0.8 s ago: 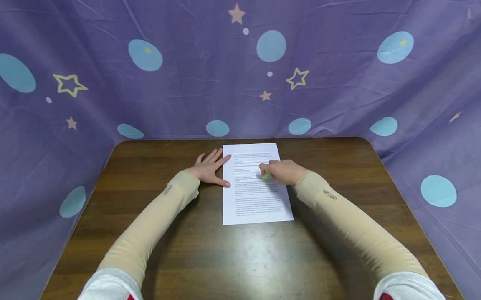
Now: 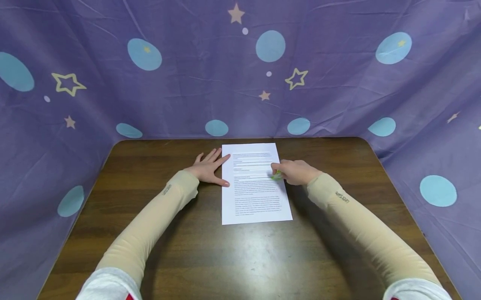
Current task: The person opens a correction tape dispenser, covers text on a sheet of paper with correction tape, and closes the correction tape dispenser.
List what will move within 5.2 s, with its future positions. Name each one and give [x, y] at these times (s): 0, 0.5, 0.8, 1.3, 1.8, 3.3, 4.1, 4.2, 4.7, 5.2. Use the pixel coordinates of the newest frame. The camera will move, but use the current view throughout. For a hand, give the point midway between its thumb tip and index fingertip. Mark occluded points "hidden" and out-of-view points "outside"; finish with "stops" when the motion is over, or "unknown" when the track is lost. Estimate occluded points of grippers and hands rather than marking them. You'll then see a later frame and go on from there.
green correction tape dispenser: [277, 175] [280, 175] [280, 175] [268, 176] [254, 177] [251, 179] [262, 178] [264, 178] [270, 177] [276, 177]
right hand: [274, 175] [275, 175] [275, 174] [264, 175] [251, 177] [247, 178] [258, 176] [260, 176] [266, 176] [272, 176]

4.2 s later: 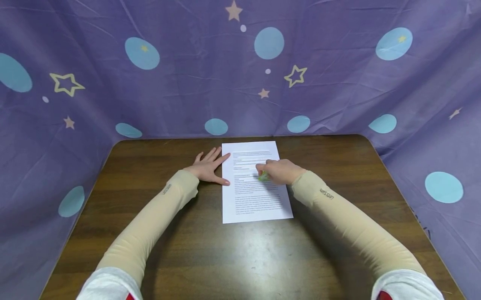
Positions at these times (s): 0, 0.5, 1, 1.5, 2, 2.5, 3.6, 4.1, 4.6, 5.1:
green correction tape dispenser: [264, 177] [270, 175] [276, 176] [282, 175] [282, 175] [278, 174] [246, 180] [241, 180] stops
right hand: [260, 175] [266, 175] [272, 175] [278, 176] [278, 175] [274, 174] [243, 179] [237, 181] stops

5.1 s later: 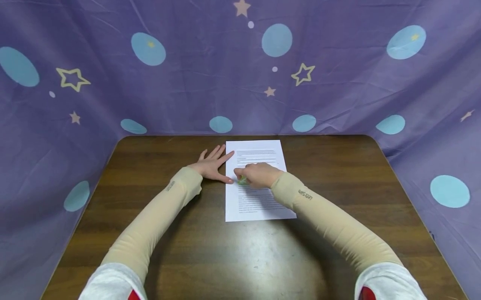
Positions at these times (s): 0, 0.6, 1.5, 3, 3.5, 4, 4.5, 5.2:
green correction tape dispenser: [242, 180] [246, 180] [256, 179] [276, 178] [283, 178] [287, 177] [286, 178] [268, 180]
right hand: [239, 180] [243, 182] [253, 179] [273, 177] [280, 177] [283, 177] [282, 177] [264, 180]

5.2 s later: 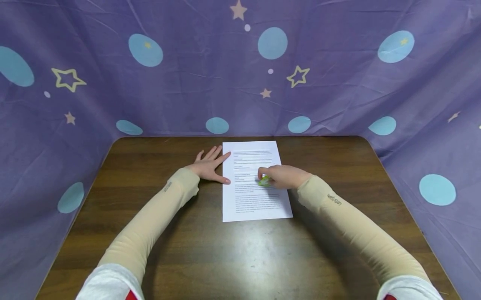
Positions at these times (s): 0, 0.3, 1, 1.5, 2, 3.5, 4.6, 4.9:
green correction tape dispenser: [265, 180] [257, 182] [254, 183] [257, 183] [263, 183] [282, 181] [257, 183] [250, 184]
right hand: [261, 180] [254, 181] [251, 182] [254, 182] [260, 182] [279, 182] [254, 182] [247, 184]

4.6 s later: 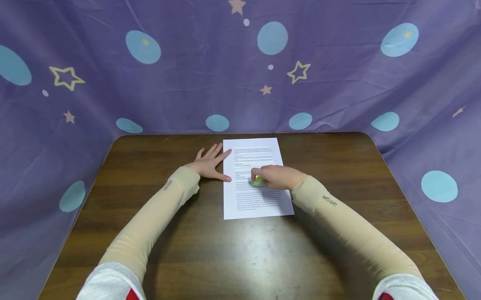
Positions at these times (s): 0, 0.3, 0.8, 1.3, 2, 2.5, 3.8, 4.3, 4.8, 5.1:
green correction tape dispenser: [258, 181] [250, 182] [242, 184] [239, 185] [243, 185] [249, 185] [266, 183] [273, 182] [279, 182] [283, 182]
right hand: [254, 180] [247, 182] [239, 183] [235, 185] [240, 185] [246, 185] [263, 184] [272, 183] [278, 182] [280, 182]

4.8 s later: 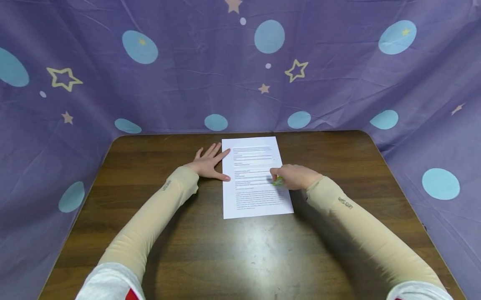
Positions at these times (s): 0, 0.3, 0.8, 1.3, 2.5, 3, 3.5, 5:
green correction tape dispenser: [278, 181] [281, 181] [284, 180] [277, 181] [239, 186] [239, 186] [247, 186] [263, 185]
right hand: [276, 181] [279, 181] [281, 181] [273, 181] [236, 186] [237, 188] [245, 186] [261, 184]

